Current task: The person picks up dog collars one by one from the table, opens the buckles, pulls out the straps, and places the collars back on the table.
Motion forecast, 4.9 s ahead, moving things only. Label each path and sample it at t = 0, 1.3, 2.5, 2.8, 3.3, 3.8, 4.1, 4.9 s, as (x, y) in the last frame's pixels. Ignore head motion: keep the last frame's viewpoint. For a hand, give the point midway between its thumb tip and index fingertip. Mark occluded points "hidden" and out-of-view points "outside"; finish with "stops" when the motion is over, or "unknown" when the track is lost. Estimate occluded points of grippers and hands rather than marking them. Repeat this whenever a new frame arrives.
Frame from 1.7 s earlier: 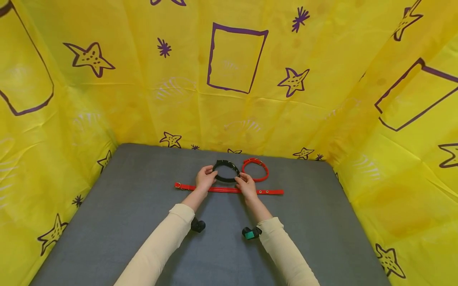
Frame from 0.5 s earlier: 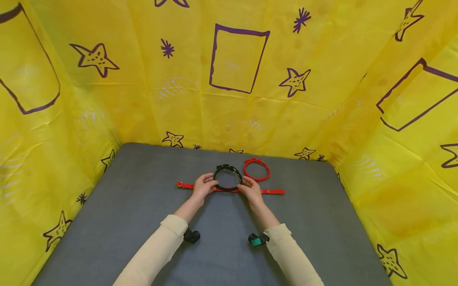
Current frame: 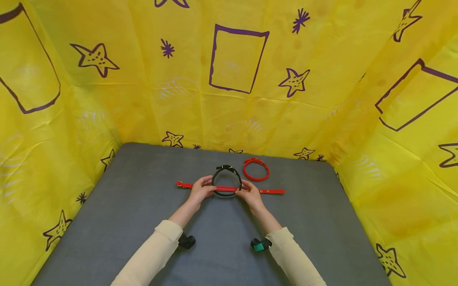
black dog collar: (227, 181) (226, 187) (225, 197) (225, 198) (225, 199) (225, 202) stops
left hand: (211, 183) (210, 192) (209, 201) stops
right hand: (235, 187) (235, 196) (234, 202) stops

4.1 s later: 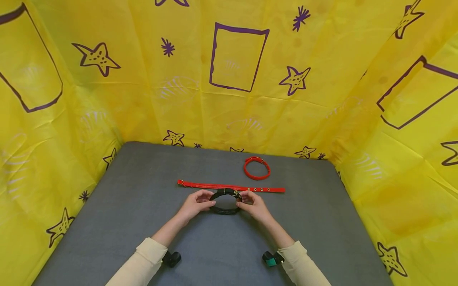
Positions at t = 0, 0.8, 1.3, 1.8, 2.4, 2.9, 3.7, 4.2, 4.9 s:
left hand: (211, 201) (210, 201) (213, 200) (213, 200) (213, 201) (216, 199) (217, 201) (219, 201) (223, 201)

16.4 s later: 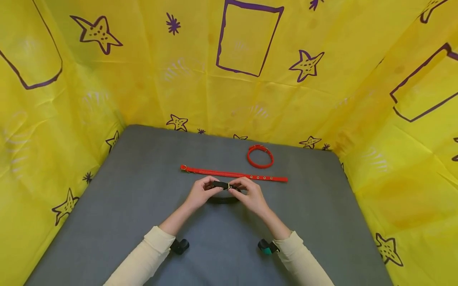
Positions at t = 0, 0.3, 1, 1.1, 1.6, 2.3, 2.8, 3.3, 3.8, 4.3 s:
right hand: (226, 190) (228, 190) (228, 189) (228, 190) (227, 190) (226, 189) (227, 189) (226, 190) (231, 189) (240, 187)

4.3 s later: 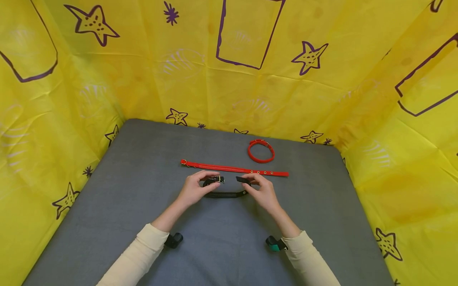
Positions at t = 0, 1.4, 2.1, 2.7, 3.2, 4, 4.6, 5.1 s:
black dog collar: (227, 193) (232, 195) (235, 186) stops
left hand: (216, 181) (191, 175) (183, 172) (180, 177) (177, 174) (181, 179) (182, 183) (185, 182)
right hand: (240, 183) (264, 182) (276, 182) (279, 187) stops

